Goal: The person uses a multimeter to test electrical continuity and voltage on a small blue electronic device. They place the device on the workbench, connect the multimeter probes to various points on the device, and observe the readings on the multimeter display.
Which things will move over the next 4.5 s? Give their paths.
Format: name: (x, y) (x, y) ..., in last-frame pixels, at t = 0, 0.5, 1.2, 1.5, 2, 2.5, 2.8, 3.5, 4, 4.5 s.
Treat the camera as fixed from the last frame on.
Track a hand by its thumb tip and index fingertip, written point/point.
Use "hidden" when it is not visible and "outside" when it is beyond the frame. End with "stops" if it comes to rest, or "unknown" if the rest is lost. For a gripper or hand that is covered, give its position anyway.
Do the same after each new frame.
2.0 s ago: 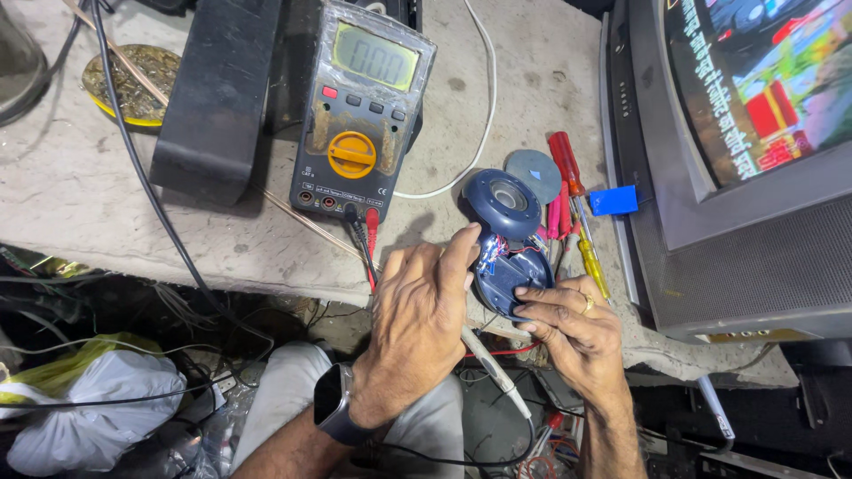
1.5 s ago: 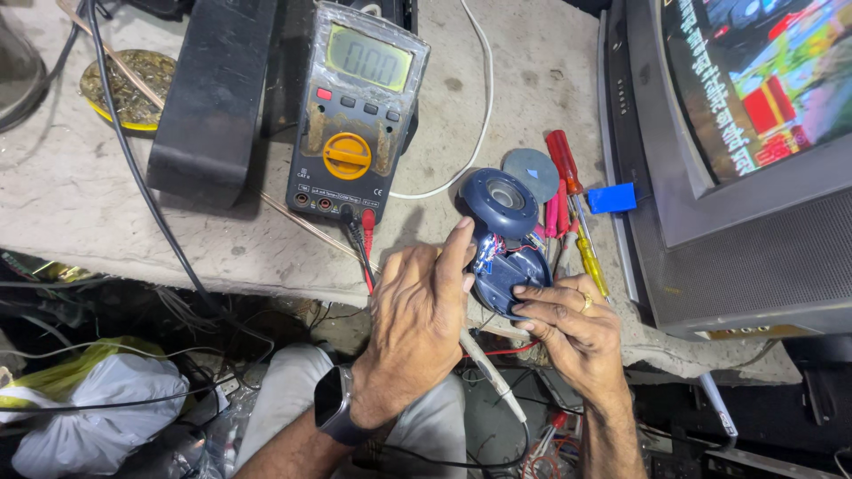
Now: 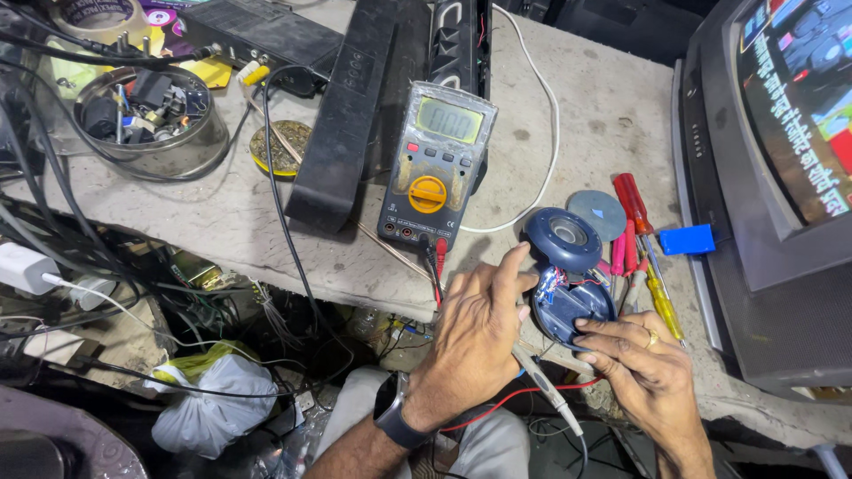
grey multimeter probe with black lead: (541, 381) (541, 375) (510, 370) (484, 392) (709, 453) (729, 457) (739, 464) (747, 466) (812, 463) (811, 448)
left hand: (521, 315)/(522, 240) (522, 311)/(520, 234) (520, 290)/(503, 233) (519, 346)/(514, 300) (777, 401)/(760, 393) (775, 429)/(742, 417) (782, 435)/(745, 424) (801, 429)/(762, 417) outside/(807, 411) outside
right hand: (588, 355)/(584, 337) (582, 345)/(581, 328) (590, 345)/(620, 314) (584, 437)/(616, 434) (683, 440)/(682, 440) (663, 385)/(673, 369) (668, 372)/(682, 357) (678, 379)/(690, 378) (716, 445)/(725, 451) (793, 469)/(770, 455)

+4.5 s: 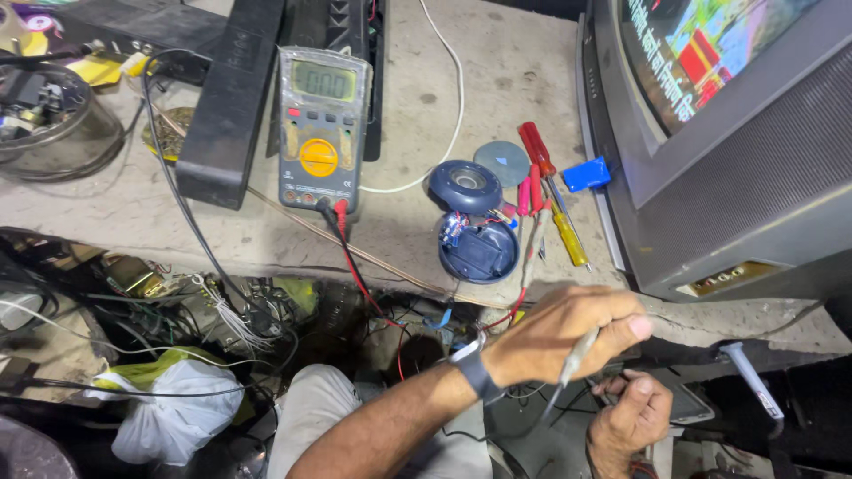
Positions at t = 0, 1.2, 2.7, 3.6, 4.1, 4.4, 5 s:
grey multimeter probe with black lead: (579, 354) (397, 276) (389, 277) (380, 275) (359, 257) (380, 257) (378, 220)
left hand: (653, 328)/(624, 333) (431, 216)/(406, 198) (412, 268)/(403, 263) (436, 244)/(414, 230) (417, 227)/(422, 221) (423, 231)/(435, 191) (452, 191)/(453, 151)
right hand: (642, 387)/(630, 378) (536, 99)/(537, 112) (574, 161)/(564, 166) (578, 135)/(562, 145) (580, 214)/(582, 210) (608, 260)/(616, 254) (584, 273)/(562, 235)

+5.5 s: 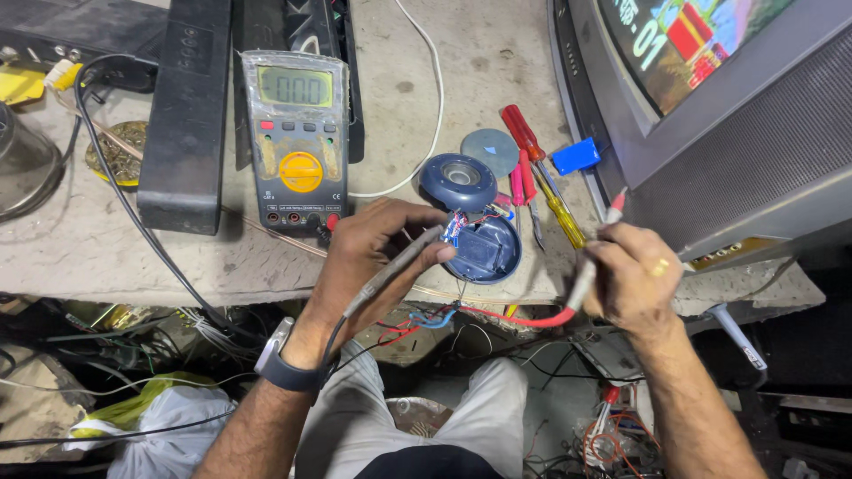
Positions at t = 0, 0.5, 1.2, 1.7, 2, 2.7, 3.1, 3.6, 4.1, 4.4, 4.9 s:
grey multimeter probe with black lead: (394, 269) (385, 241) (386, 236) (390, 231) (403, 238) (413, 226) (416, 224) (418, 227) (409, 245) (419, 238) (422, 246)
multimeter probe with red lead: (595, 253) (598, 232) (556, 235) (636, 241) (629, 236) (586, 257) (560, 244) (565, 250) (552, 252) (548, 247) (598, 243)
left hand: (452, 253)/(443, 217) (445, 211)/(434, 192) (450, 232)/(441, 207) (455, 225)/(443, 209) (465, 233)/(449, 213) (464, 226)/(447, 222) (461, 219)/(445, 217) (464, 223)/(449, 217) (471, 241)/(453, 225) (469, 233)/(452, 217) (478, 252)/(465, 225)
right hand: (589, 254)/(596, 242) (580, 207)/(596, 184) (522, 221)/(525, 201) (601, 222)/(605, 198) (586, 222)/(582, 207) (530, 246)/(548, 227) (494, 239)/(510, 226) (497, 236)/(512, 223) (489, 245)/(501, 222) (488, 242)/(500, 218) (557, 219)/(563, 207)

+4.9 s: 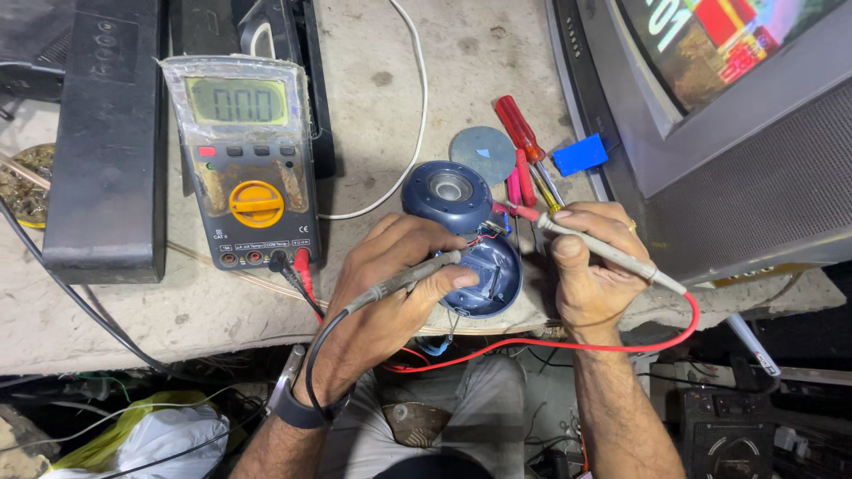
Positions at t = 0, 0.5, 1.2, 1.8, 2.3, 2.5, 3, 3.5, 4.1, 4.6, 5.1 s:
grey multimeter probe with black lead: (405, 279) (423, 305) (432, 302) (440, 310) (432, 315) (441, 318) (432, 311) (426, 315) (424, 313) (442, 304) (444, 289)
multimeter probe with red lead: (602, 249) (588, 254) (585, 255) (572, 293) (575, 299) (574, 298) (568, 300) (569, 304) (569, 300) (573, 294) (566, 283)
left hand: (470, 285)/(454, 251) (470, 285)/(466, 246) (468, 276)/(471, 249) (474, 282)/(488, 258) (477, 283)/(481, 264) (483, 287)/(483, 262) (488, 294)/(485, 260) (485, 284)/(485, 260) (478, 275)/(487, 257) (483, 271)/(490, 256) (472, 266)/(484, 252)
right hand: (559, 237)/(565, 219) (546, 228)/(556, 215) (547, 225)/(555, 213) (532, 264)/(545, 252) (533, 266)/(548, 255) (532, 265)/(546, 254) (532, 268)/(544, 256) (533, 270)/(545, 262) (531, 269)/(542, 258) (534, 263)/(546, 252) (530, 249)/(541, 246)

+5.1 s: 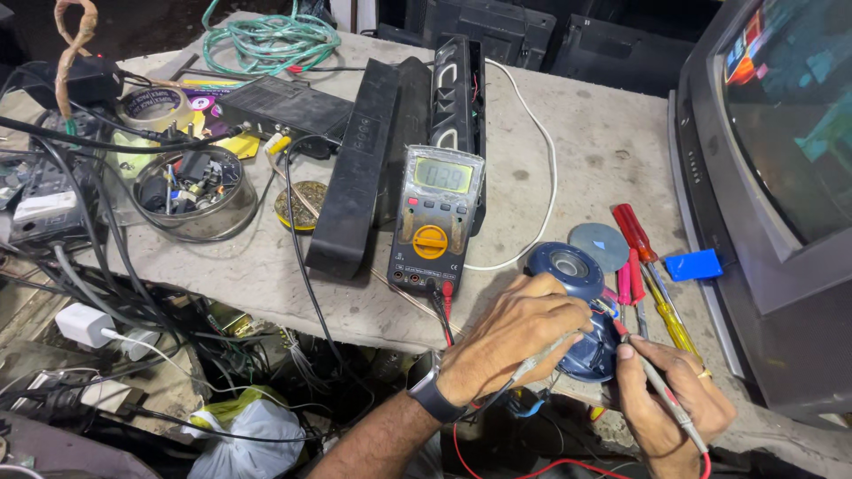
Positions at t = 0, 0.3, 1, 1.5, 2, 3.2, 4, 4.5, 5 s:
left hand: (571, 341)/(585, 331) (572, 344)/(585, 332) (569, 344)/(582, 332) (579, 351)/(592, 336) (578, 345)/(590, 330) (585, 348)/(594, 333) stops

